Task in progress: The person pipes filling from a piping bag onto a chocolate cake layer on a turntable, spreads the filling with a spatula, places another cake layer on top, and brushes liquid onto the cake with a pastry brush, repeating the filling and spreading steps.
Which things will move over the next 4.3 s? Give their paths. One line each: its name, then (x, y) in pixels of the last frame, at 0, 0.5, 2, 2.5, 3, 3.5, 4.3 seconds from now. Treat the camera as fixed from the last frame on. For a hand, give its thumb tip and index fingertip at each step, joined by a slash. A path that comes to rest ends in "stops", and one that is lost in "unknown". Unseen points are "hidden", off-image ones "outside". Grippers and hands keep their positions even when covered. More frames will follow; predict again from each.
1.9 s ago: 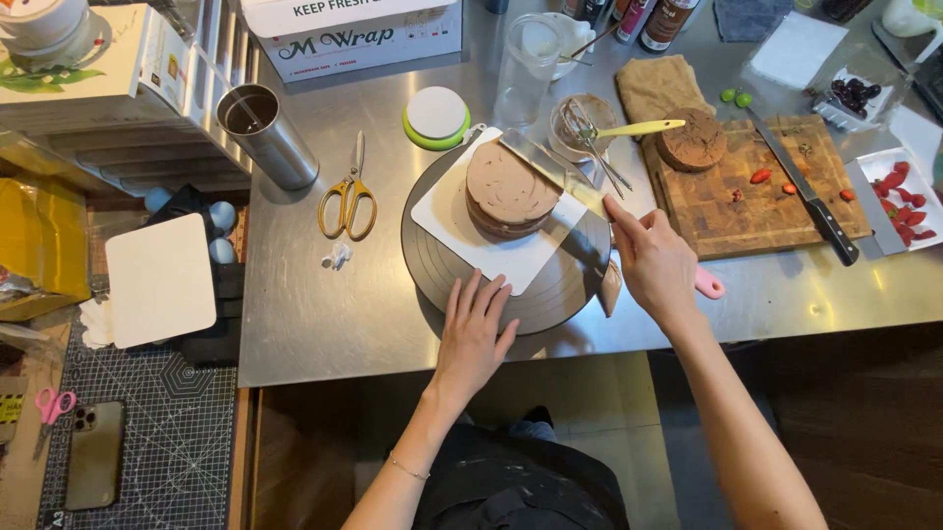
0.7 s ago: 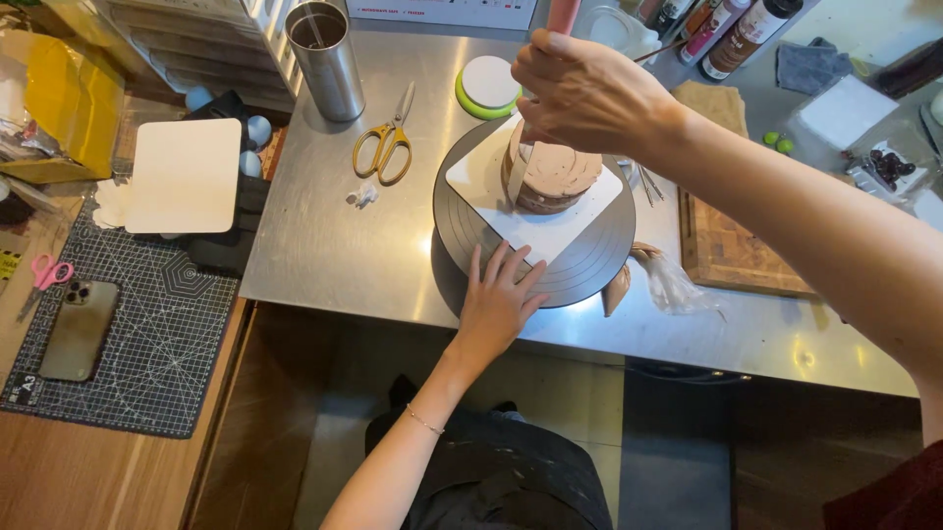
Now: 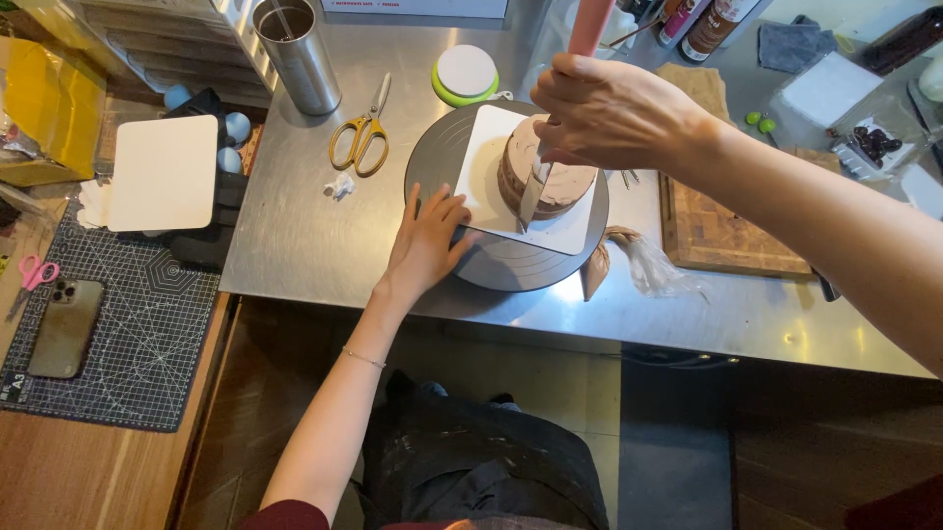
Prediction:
pink-handled icing spatula: (545, 150) (533, 166) (491, 182) (494, 182) (473, 165) (608, 200) (738, 245)
frosted chocolate layer cake: (548, 174) (549, 200) (518, 225) (500, 218) (493, 208) (497, 195) (487, 189)
white square cake board: (528, 184) (532, 203) (517, 232) (502, 236) (491, 220) (491, 222) (477, 216)
left hand: (477, 236)/(465, 219) (526, 298)/(523, 275) (473, 297)/(468, 271) (434, 236)/(432, 217) (464, 283)/(462, 274) (442, 252)/(435, 248) (575, 292)/(576, 279)
right hand: (558, 145)/(571, 130) (541, 159)/(553, 136) (500, 183)/(498, 162) (508, 183)/(477, 160) (477, 167)/(480, 147) (629, 199)/(590, 182) (741, 256)/(751, 240)

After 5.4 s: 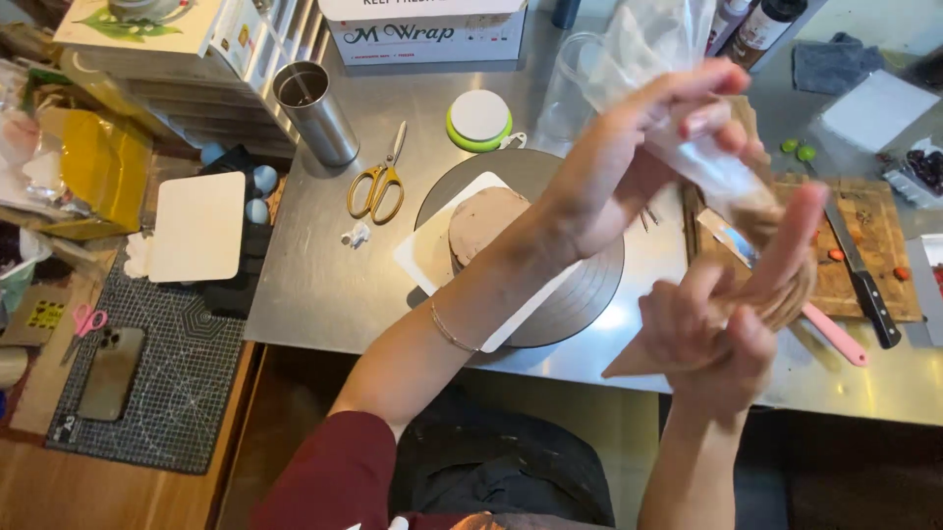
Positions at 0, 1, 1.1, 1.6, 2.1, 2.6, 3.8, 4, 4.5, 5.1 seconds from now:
piping bag of chocolate filling: (737, 213) (601, 289) (621, 280) (627, 219) (610, 191) (755, 187) (679, 208) (664, 191) (640, 164) (627, 135)
frosted chocolate layer cake: (486, 228) (486, 228) (486, 228) (486, 228) (486, 228) (505, 233) (511, 222) (513, 223) stops
white square cake board: (483, 262) (483, 262) (483, 262) (483, 262) (483, 262) (486, 246) (501, 239) stops
left hand: (734, 112)/(773, 133) (382, 265)/(382, 252) (383, 265)/(383, 251) (384, 265)/(385, 252) (390, 267)/(391, 257) (421, 281)/(418, 280) (424, 270)/(414, 273) (424, 270)/(415, 273) stops
right hand: (734, 303)/(735, 215) (568, 189)/(539, 233) (590, 188)/(560, 233) (589, 139)/(566, 194) (568, 106)/(555, 156) (734, 125)/(693, 173) (657, 142)/(621, 176) (646, 118)/(613, 153) (590, 101)/(584, 151) (570, 74)/(558, 137)

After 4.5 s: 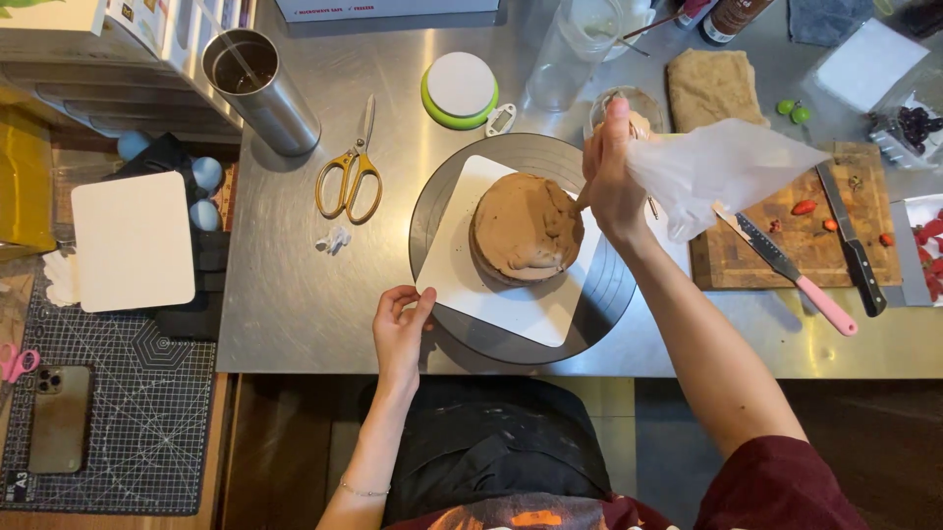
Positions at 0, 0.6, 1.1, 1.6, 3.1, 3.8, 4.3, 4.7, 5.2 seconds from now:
pink-handled icing spatula: (782, 265) (782, 265) (782, 265) (782, 265) (777, 259) (723, 291) (642, 310) (624, 340) (663, 329)
piping bag of chocolate filling: (670, 169) (657, 151) (533, 189) (591, 288) (659, 291) stops
frosted chocolate layer cake: (526, 228) (518, 232) (500, 241) (514, 227) (501, 226) (508, 225) (504, 228) (513, 230) (527, 238)
left hand: (430, 295)/(417, 290) (429, 297)/(421, 291) (439, 308)/(428, 301) (450, 315)/(436, 312) (451, 317)/(411, 285) (482, 338)/(482, 310) (454, 325)/(446, 296) (494, 349)/(483, 309) (484, 333)/(483, 317)
right hand: (621, 103)/(609, 158) (612, 82)/(588, 151) (492, 117)/(492, 174) (575, 190)/(548, 241) (796, 291)/(823, 281) (749, 325)/(743, 289) (649, 336)/(643, 299) (635, 365)/(624, 325) (667, 360)/(666, 320)

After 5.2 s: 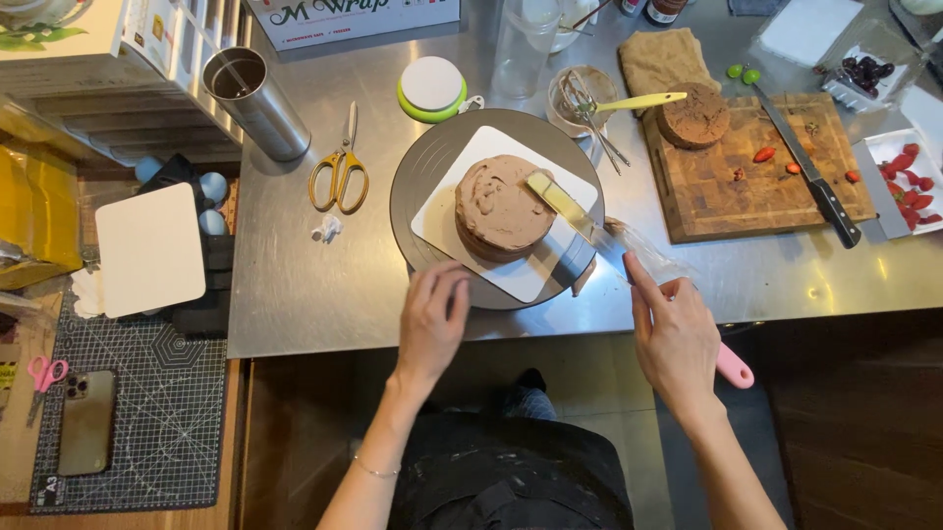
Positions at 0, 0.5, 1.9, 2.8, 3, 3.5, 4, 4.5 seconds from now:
pink-handled icing spatula: (631, 268) (608, 281) (614, 232) (603, 251) (587, 272) (618, 264) (575, 287) (624, 252)
frosted chocolate layer cake: (504, 208) (520, 197) (495, 172) (485, 198) (492, 202) (509, 207) (518, 190) (515, 175)
white square cake board: (504, 216) (511, 205) (490, 198) (492, 215) (498, 214) (504, 214) (501, 203) (499, 193)
left hand: (471, 288)/(469, 276) (485, 295)/(481, 269) (445, 250)/(439, 231) (443, 273)/(436, 256) (465, 293)/(456, 278) (454, 279)/(447, 259) (501, 308)/(496, 287) (463, 268)/(454, 246)
right hand: (635, 292)/(628, 255) (621, 301)/(608, 263) (619, 253)/(610, 217) (609, 272)/(597, 236) (597, 295)/(582, 256) (624, 288)/(615, 252) (594, 306)/(578, 268) (627, 275)/(619, 239)

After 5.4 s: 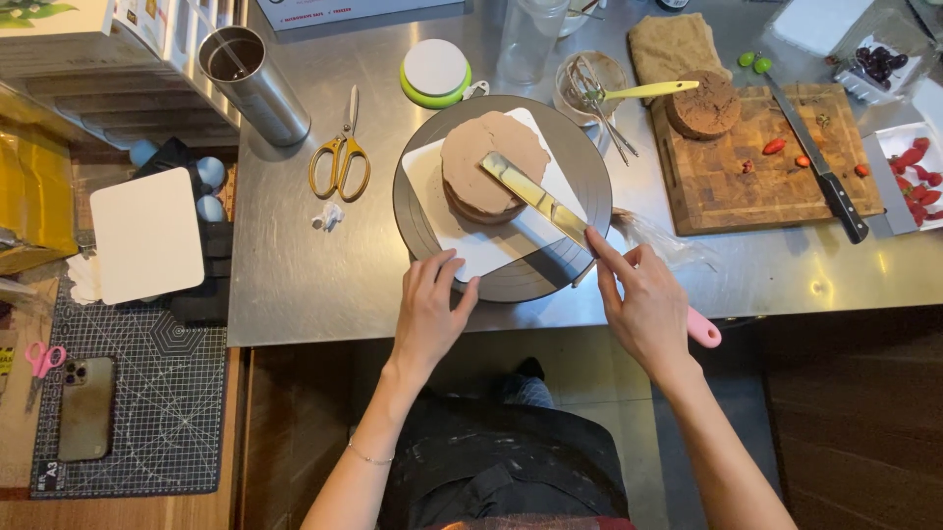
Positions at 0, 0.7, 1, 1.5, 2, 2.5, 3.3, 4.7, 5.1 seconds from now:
pink-handled icing spatula: (595, 244) (575, 291) (639, 76) (455, 185) (460, 186) (473, 182) (501, 185) (470, 203) (468, 202)
frosted chocolate layer cake: (494, 168) (499, 195) (503, 201) (504, 200) (488, 197) (499, 192) (521, 197) (500, 224) (491, 217)
white square cake board: (494, 194) (502, 207) (502, 210) (502, 209) (495, 214) (494, 208) (501, 206) (504, 229) (496, 226)
round grey cake turntable: (502, 199) (501, 203) (497, 206) (497, 202) (502, 210) stops
left hand: (474, 282)/(459, 260) (480, 305)/(472, 282) (516, 325)/(513, 291) (503, 309)/(495, 277) (433, 260)/(422, 247) (490, 281)/(481, 264) (491, 268)/(483, 259) (517, 328)/(504, 300) (468, 299)/(453, 277)
right hand: (601, 267)/(589, 230) (590, 306)/(576, 269) (652, 119)/(641, 99) (470, 178)/(457, 146) (474, 157)/(477, 136) (474, 155)/(492, 127) (506, 177)/(517, 125) (470, 185)/(470, 160) (461, 178)/(474, 161)

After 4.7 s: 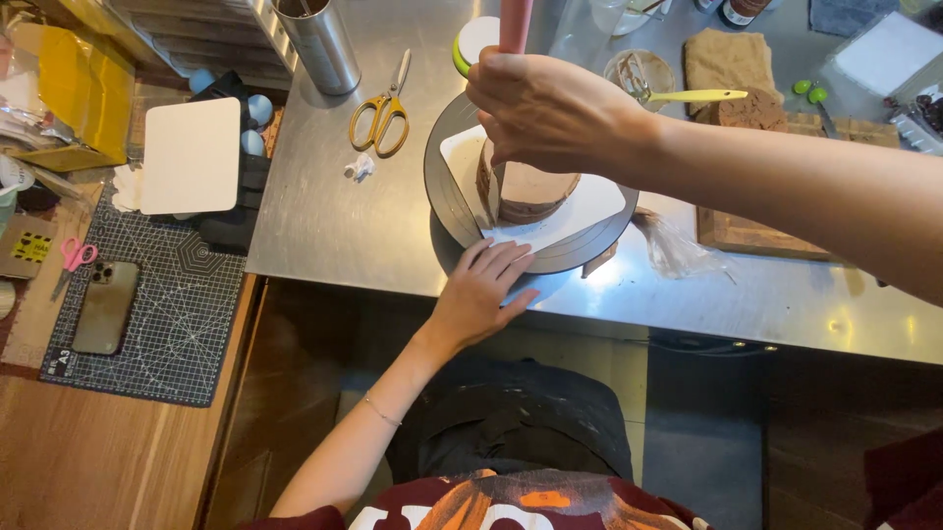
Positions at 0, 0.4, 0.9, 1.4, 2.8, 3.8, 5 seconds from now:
pink-handled icing spatula: (502, 140) (501, 138) (502, 125) (636, 129) (690, 209) (700, 189) (680, 157)
frosted chocolate layer cake: (528, 180) (520, 172) (521, 163) (547, 149) (567, 163) (574, 171) (546, 176)
white square cake board: (530, 185) (523, 183) (523, 179) (535, 176) (550, 179) (569, 176) (552, 192)
round grey cake turntable: (530, 178) (530, 175) (529, 181) (533, 188) (541, 188) (555, 175) (554, 186)
left hand: (525, 286)/(517, 257) (482, 250)/(472, 227) (477, 202)/(461, 188) (489, 222)/(479, 205) (482, 210)/(482, 185) (511, 220)/(506, 206) (505, 261)/(500, 248)
right hand: (506, 121)/(511, 95) (499, 112)/(514, 97) (505, 116)/(508, 79) (663, 145)/(639, 78) (696, 229)/(691, 192) (699, 202)/(693, 172) (680, 174)/(669, 144)

